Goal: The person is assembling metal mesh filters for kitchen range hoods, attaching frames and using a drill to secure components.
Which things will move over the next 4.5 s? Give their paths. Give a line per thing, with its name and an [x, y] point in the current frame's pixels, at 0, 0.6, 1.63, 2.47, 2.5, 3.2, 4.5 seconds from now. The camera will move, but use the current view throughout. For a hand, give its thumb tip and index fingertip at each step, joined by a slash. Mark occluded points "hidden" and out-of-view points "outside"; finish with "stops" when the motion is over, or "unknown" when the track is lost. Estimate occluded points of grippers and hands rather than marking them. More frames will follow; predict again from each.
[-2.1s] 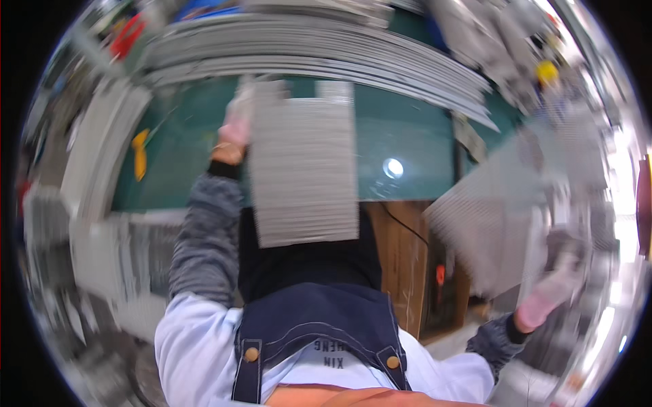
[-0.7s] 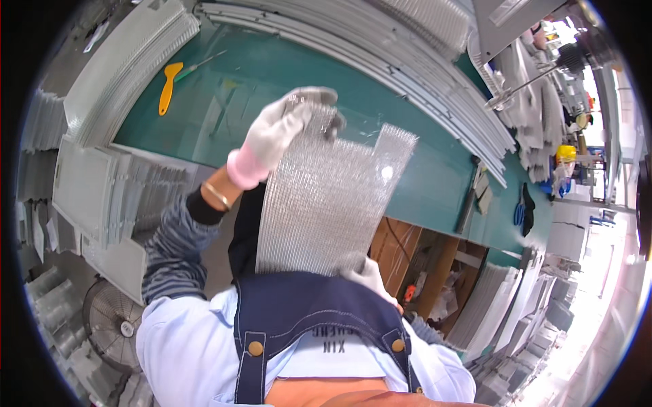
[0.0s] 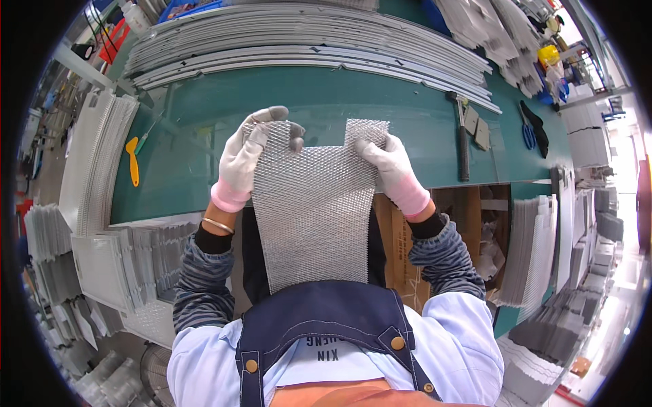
notched metal mesh sheet: [314, 209] [325, 198] [307, 207] [306, 199] [305, 198] [308, 185] [309, 188]
gray-beige latch plate: [471, 120] hidden [310, 102] [310, 117] [310, 116] [317, 128] [309, 128]
aluminum frame strip: hidden hidden hidden hidden hidden [289, 57] [324, 61]
left hand: [258, 128]/[279, 112] [316, 152]/[315, 145] [314, 158]/[334, 129] [285, 133]/[287, 126] [286, 131]/[288, 124] [255, 114]/[266, 107] [255, 130]/[266, 125]
right hand: [358, 148]/[348, 136] [461, 118]/[469, 123] [320, 108]/[314, 99] [329, 116]/[316, 107] [328, 115]/[315, 107] [320, 132]/[318, 128] [405, 68]/[401, 62]

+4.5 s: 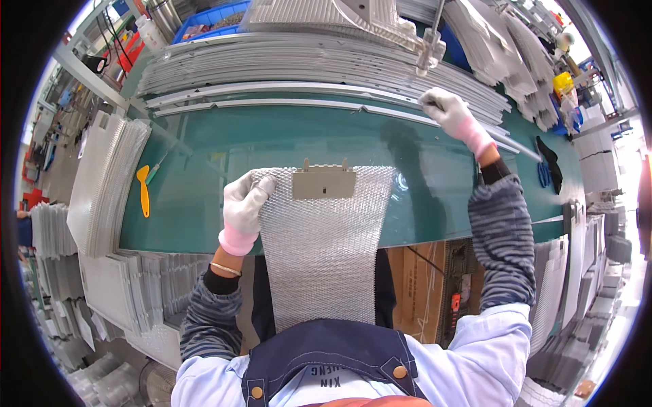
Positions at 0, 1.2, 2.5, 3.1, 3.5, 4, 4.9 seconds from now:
notched metal mesh sheet: [322, 244] [324, 273] [303, 301] [307, 297] [309, 299] [301, 311] [324, 307]
gray-beige latch plate: [324, 183] [355, 213] [324, 247] [332, 237] [348, 242] [366, 255] [345, 257]
aluminum frame strip: [341, 105] [258, 206] [210, 266] [237, 252] [241, 256] [215, 278] [280, 264]
left hand: [268, 181]/[280, 175] [290, 215]/[299, 174] [279, 246]/[283, 211] [283, 235]/[288, 208] [305, 236]/[310, 210] [333, 255]/[345, 236] [258, 250]/[257, 211]
right hand: [425, 111]/[420, 103] [382, 186]/[361, 176] [271, 233]/[317, 230] [323, 211]/[320, 217] [315, 217]/[308, 202] [202, 241]/[216, 220] [431, 248]/[413, 220]

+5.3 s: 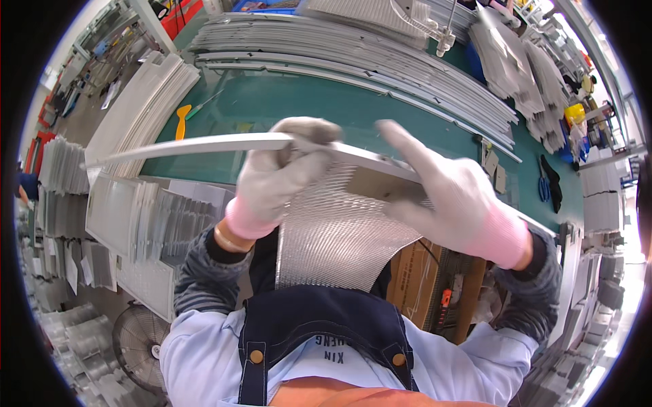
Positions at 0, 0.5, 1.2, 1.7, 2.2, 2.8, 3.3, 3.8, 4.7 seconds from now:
notched metal mesh sheet: [331, 229] [356, 220] [353, 169] [208, 2] [312, 191] [314, 250] [326, 246] [325, 245] [332, 101]
gray-beige latch plate: [382, 186] [404, 165] [386, 97] hidden [230, 186] [234, 235] [243, 229] [249, 226] hidden
aluminum frame strip: [306, 143] [361, 114] [320, 56] hidden [219, 224] [225, 262] [236, 261] [238, 255] [421, 108]
left hand: [323, 161]/[326, 130] [351, 140]/[330, 121] [295, 159]/[297, 155] [126, 41]/[150, 24] [296, 249]/[302, 235] [363, 215]/[350, 203] [365, 232]/[343, 208] [362, 244]/[348, 208] [257, 78]/[272, 52]
right hand: [410, 193]/[393, 143] [406, 158]/[409, 148] [406, 96]/[406, 92] outside [397, 174]/[384, 169] [386, 220]/[379, 213] [395, 226]/[388, 211] [399, 240]/[385, 209] [374, 204]/[374, 180]

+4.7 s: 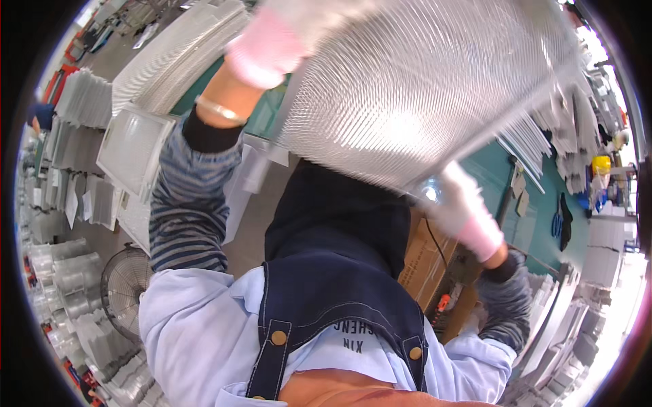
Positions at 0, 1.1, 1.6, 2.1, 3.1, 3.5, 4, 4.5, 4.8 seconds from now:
notched metal mesh sheet: [418, 86] [362, 224] [355, 196] [512, 141] [376, 192] [372, 190] [385, 199] [357, 190] [396, 183]
gray-beige latch plate: hidden [439, 260] [425, 198] hidden hidden hidden hidden hidden [344, 243]
aluminum frame strip: [499, 122] [344, 157] [435, 154] [516, 84] [439, 132] [438, 133] [465, 159] [292, 196] [366, 156]
left hand: [363, 38]/[382, 19] [312, 207]/[309, 155] [267, 152]/[280, 146] [495, 122]/[492, 91] [415, 158]/[450, 138] [418, 143]/[412, 127] [456, 174]/[434, 158] [422, 148]/[448, 93] [320, 212]/[310, 201]
right hand: [422, 196]/[424, 173] [373, 186]/[380, 177] [376, 250]/[368, 218] [452, 162]/[466, 140] [430, 168]/[433, 137] [431, 162]/[469, 129] [467, 179]/[498, 161] [464, 135]/[453, 128] [485, 173]/[477, 158]

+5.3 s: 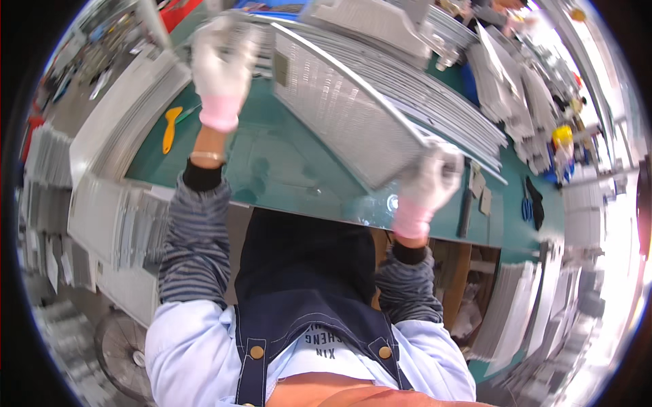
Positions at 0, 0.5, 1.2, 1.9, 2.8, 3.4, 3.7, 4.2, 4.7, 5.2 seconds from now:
notched metal mesh sheet: [341, 112] [308, 88] [299, 88] [293, 89] [297, 92] [298, 91] [290, 90] [290, 87] [288, 88] [314, 95]
gray-beige latch plate: [280, 68] [271, 50] [263, 57] [262, 57] [259, 60] [254, 61] [247, 60] [250, 61] [245, 63] [273, 52]
aluminum frame strip: [341, 69] [302, 57] [294, 58] [285, 63] [290, 62] [291, 62] [288, 58] [293, 56] [294, 53] [327, 56]
mallet with yellow tip: [466, 201] [476, 183] [507, 114] [497, 131] [423, 154] [465, 192] [465, 192] [465, 192] hidden hidden
electric drill with screw feeder: hidden hidden hidden hidden hidden outside outside [467, 3] [445, 6] [498, 47]
left hand: [250, 37]/[236, 22] [393, 163]/[401, 125] [391, 146]/[375, 129] [361, 158]/[368, 144] [387, 151]/[378, 137] [393, 151]/[375, 138] [392, 150]/[389, 130] [395, 148]/[410, 118] [397, 159]/[400, 133] [400, 167]/[382, 150]
right hand: [430, 147]/[430, 151] [456, 154]/[464, 159] [500, 114]/[484, 106] [475, 134]/[468, 127] [417, 156]/[406, 134] unknown

